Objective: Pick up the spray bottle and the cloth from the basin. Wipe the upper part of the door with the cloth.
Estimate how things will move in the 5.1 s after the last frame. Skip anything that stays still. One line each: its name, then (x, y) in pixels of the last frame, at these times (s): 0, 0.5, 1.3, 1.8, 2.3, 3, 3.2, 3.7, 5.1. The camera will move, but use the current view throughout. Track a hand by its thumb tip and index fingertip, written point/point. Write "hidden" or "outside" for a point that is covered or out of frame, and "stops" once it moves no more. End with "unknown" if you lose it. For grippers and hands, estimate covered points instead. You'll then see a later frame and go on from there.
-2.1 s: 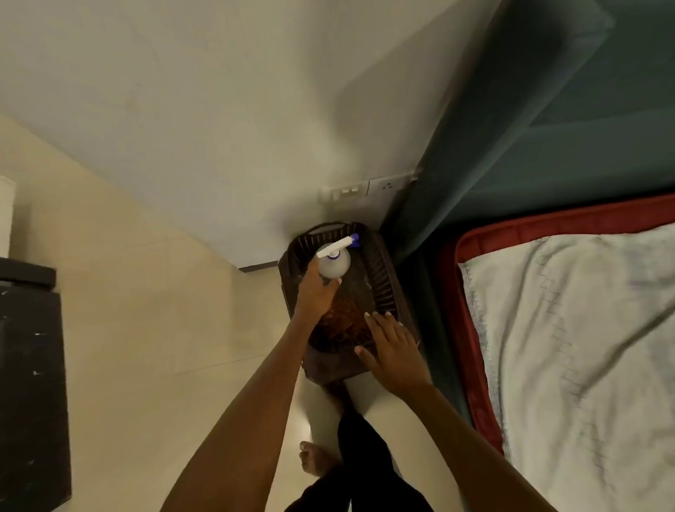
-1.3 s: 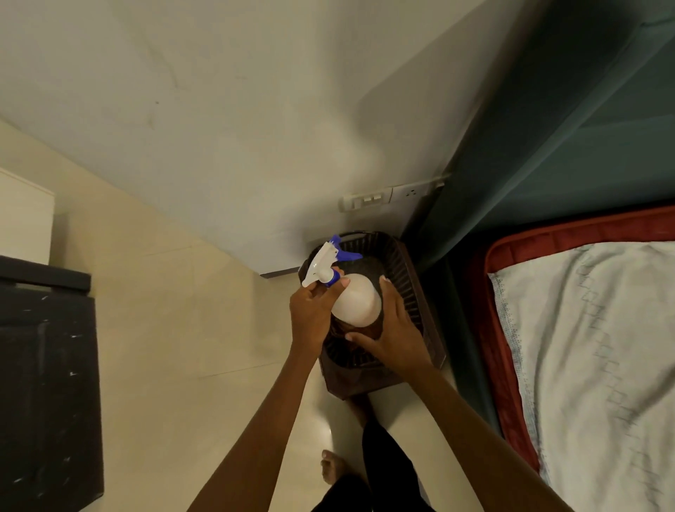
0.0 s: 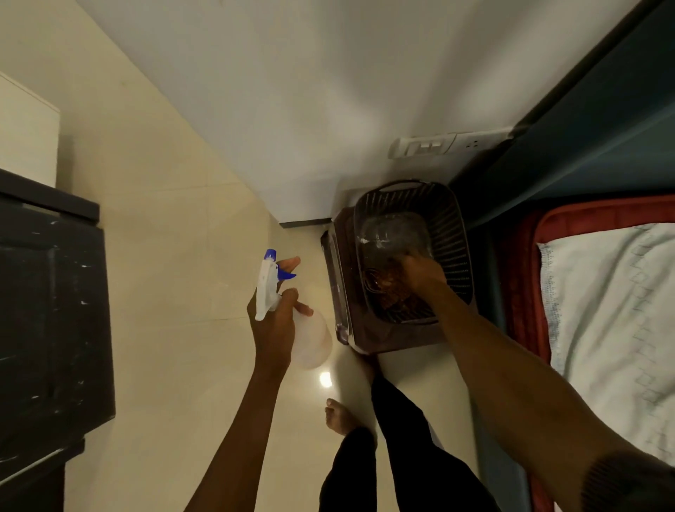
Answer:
white spray bottle with blue trigger: (304, 330) (301, 337) outside hidden hidden hidden hidden hidden hidden
red checkered cloth: (390, 282) (387, 283) outside hidden hidden hidden hidden hidden hidden
left hand: (293, 288)/(281, 270) (287, 292)/(273, 271) outside unknown
right hand: (397, 272)/(393, 257) (395, 279)/(399, 283) outside unknown

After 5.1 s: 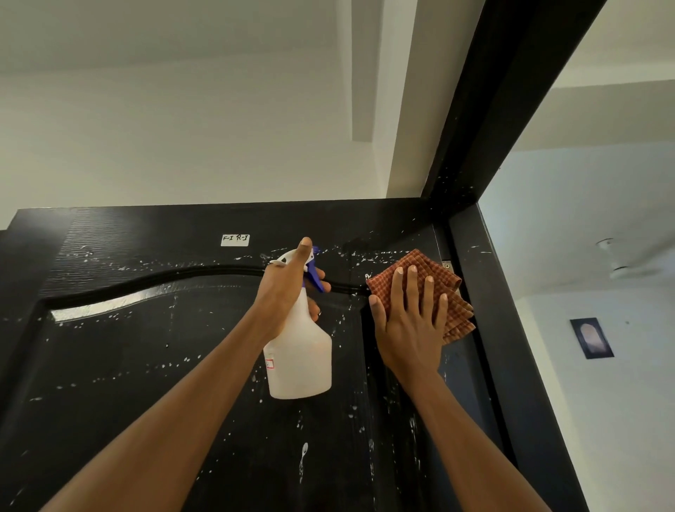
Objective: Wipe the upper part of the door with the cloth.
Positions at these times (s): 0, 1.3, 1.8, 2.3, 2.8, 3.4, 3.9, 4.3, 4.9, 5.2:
white spray bottle with blue trigger: (298, 341) (248, 330) (226, 338) (260, 350) (272, 359) (299, 364) (348, 344) (359, 344) (268, 367) (170, 373)
red checkered cloth: (422, 296) (389, 302) (429, 253) (349, 269) (356, 245) (386, 253) (509, 250) (489, 247) (396, 261) (322, 236)
left hand: (309, 239)/(320, 277) (274, 217)/(287, 266) (252, 223)/(270, 261) (282, 232)/(300, 271) (289, 243)/(306, 282) (318, 247)/(333, 286) (368, 234)/(380, 274) (376, 236)/(390, 275) (278, 246)/(297, 285) (194, 246)/(216, 281)
right hand: (377, 298)/(403, 271) (345, 307)/(370, 280) (388, 241)/(416, 222) (329, 289)/(322, 258) (322, 261)/(323, 227) (355, 271)/(358, 236) (477, 229)/(486, 214) (462, 259)/(459, 234) (363, 250)/(369, 230) (282, 228)/(302, 208)

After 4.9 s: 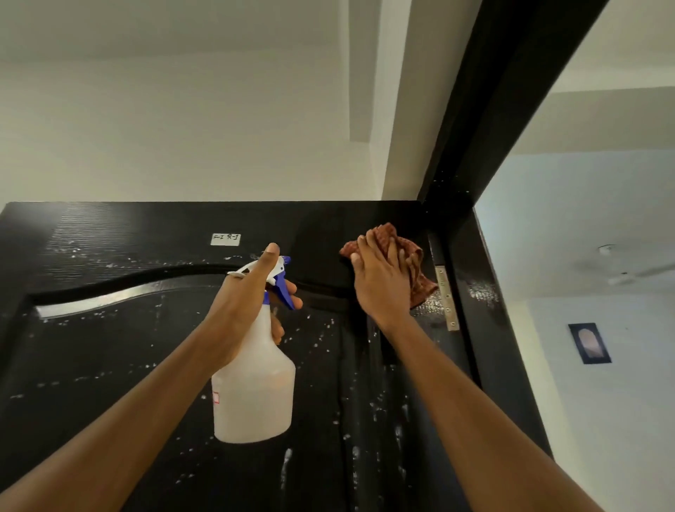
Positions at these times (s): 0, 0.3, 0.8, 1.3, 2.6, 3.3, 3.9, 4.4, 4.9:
white spray bottle with blue trigger: (255, 372) (154, 375) (104, 362) outside (6, 445) outside outside outside outside
red checkered cloth: (391, 264) (317, 237) (367, 256) (163, 247) (294, 319) (183, 307) (216, 298) (80, 270) (49, 238)
left hand: (268, 248)/(287, 288) (181, 246)/(205, 282) (122, 237)/(155, 263) (27, 251)/(65, 282) (61, 287)/(96, 331) outside outside outside outside
right hand: (358, 253)/(365, 232) (276, 228)/(298, 208) (330, 237)/(355, 219) (124, 266)/(126, 237) (241, 306)/(260, 285) (141, 298)/(173, 277) (183, 278)/(215, 257) (56, 275)/(70, 243) outside/(22, 218)

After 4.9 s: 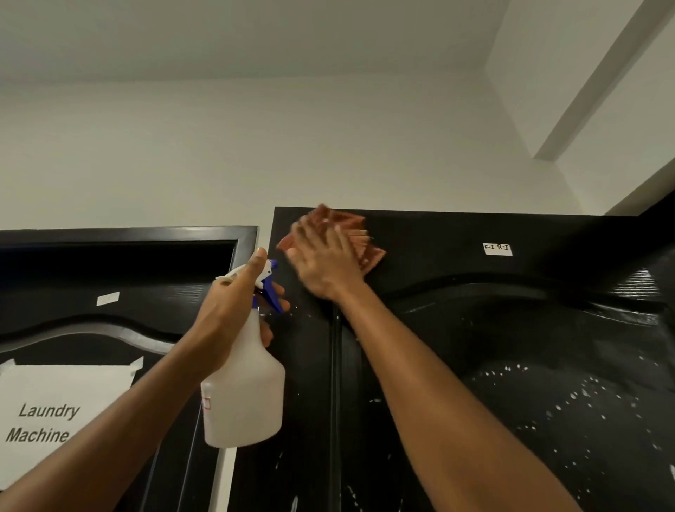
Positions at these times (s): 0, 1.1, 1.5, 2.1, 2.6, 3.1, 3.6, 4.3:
white spray bottle with blue trigger: (245, 376) (198, 397) (201, 414) (179, 500) outside (275, 481) (298, 489) (283, 487)
red checkered cloth: (332, 242) (310, 261) (337, 262) (363, 279) (396, 326) (428, 329) (405, 335) (457, 332)
left hand: (262, 253)/(276, 279) (231, 260)/(249, 293) (235, 272)/(253, 302) (224, 324)/(242, 359) (290, 336)/(307, 380) (308, 302)/(316, 342) (331, 306)/(333, 348) (312, 317)/(316, 362)
right hand: (295, 247)/(301, 222) (280, 273)/(279, 240) (291, 273)/(299, 241) (319, 277)/(333, 247) (375, 342)/(366, 304) (385, 318)/(400, 295) (382, 326)/(385, 302) (440, 313)/(445, 297)

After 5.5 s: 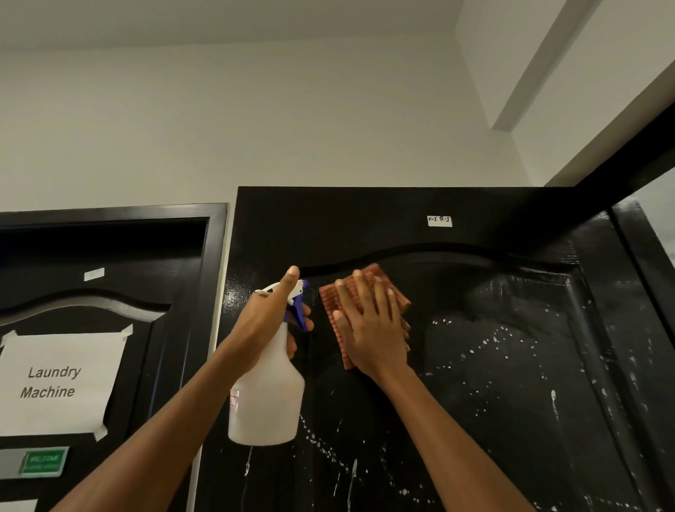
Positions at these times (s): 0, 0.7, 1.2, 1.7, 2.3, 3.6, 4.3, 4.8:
white spray bottle with blue trigger: (269, 380) (291, 386) (402, 398) (542, 412) (573, 424) (560, 428) (623, 500) (638, 508)
red checkered cloth: (366, 312) (368, 295) (545, 288) (633, 306) (634, 351) (621, 344) outside (637, 363)
left hand: (295, 271)/(306, 309) (316, 272)/(329, 311) (424, 287)/(432, 325) (536, 300)/(544, 336) (569, 311)/(568, 342) (555, 315)/(556, 353) (600, 367)/(606, 409) (612, 366)/(621, 410)
right hand: (341, 312)/(345, 279) (345, 299)/(342, 270) (532, 283)/(532, 261) (627, 296)/(648, 278) (608, 346)/(608, 314) (593, 330)/(592, 300) (663, 436)/outside (605, 346)/(614, 314)

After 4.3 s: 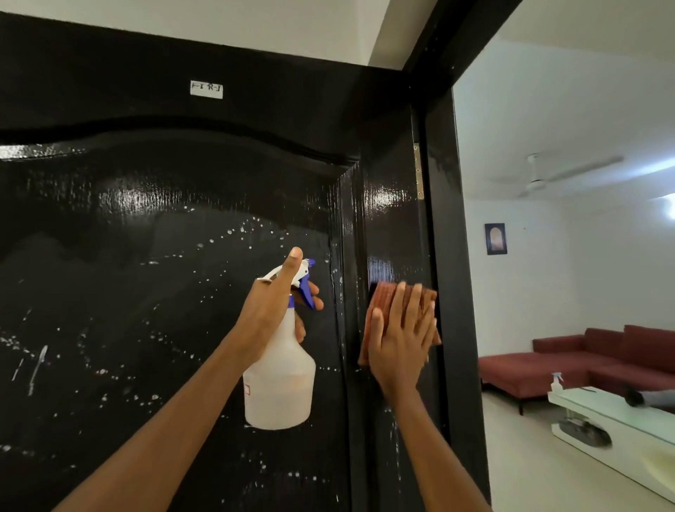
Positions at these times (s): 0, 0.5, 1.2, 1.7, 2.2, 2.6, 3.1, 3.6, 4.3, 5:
white spray bottle with blue trigger: (281, 363) (279, 368) (271, 366) (262, 368) (222, 353) (216, 321) (172, 323) (45, 354) outside (43, 414)
red checkered cloth: (400, 321) (380, 255) (383, 325) (376, 276) (341, 286) (333, 189) (302, 252) (204, 331) (211, 356) (225, 347)
left hand: (296, 252)/(313, 292) (299, 250)/(316, 292) (290, 243)/(307, 283) (279, 246)/(297, 286) (241, 234)/(262, 273) (234, 203)/(256, 248) (187, 195)/(213, 245) (77, 207)/(122, 263) outside/(30, 312) (70, 280)/(112, 320)
right hand: (378, 315)/(409, 289) (357, 239)/(374, 209) (358, 324)/(366, 291) (351, 285)/(364, 252) (314, 284)/(332, 249) (310, 183)/(322, 158) (292, 254)/(284, 220) (187, 365)/(163, 333) (202, 374)/(207, 330) (208, 372)/(204, 330)

